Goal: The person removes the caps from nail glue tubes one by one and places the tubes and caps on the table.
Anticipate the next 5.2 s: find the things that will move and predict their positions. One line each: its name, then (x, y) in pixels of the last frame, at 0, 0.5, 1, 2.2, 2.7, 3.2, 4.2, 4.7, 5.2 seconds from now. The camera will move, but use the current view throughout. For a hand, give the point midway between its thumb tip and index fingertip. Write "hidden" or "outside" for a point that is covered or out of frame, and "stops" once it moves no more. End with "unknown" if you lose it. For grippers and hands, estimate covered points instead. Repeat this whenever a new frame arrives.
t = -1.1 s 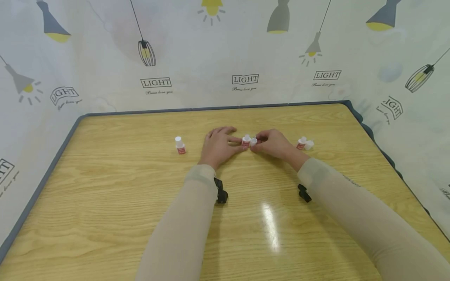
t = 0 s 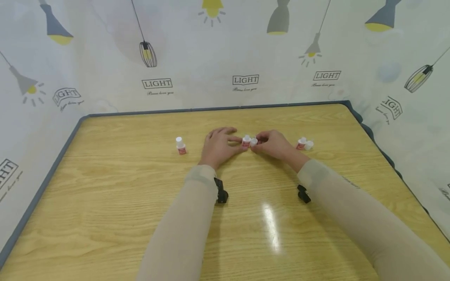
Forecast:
left hand: (245, 144) (245, 143) (220, 115) (185, 148) (188, 147) (188, 147) (189, 149) stops
right hand: (252, 143) (252, 143) (243, 113) (182, 134) (179, 141) (180, 142) stops

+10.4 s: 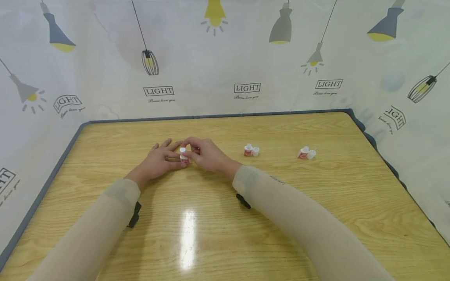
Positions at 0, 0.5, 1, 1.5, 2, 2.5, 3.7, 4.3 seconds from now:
small white cap: (183, 151) (185, 144) (187, 142) (183, 143) (185, 141) (189, 132) (196, 151) (195, 157)
right hand: (185, 149) (187, 145) (189, 143) (186, 145) (188, 142) (190, 129) (196, 152) (195, 158)

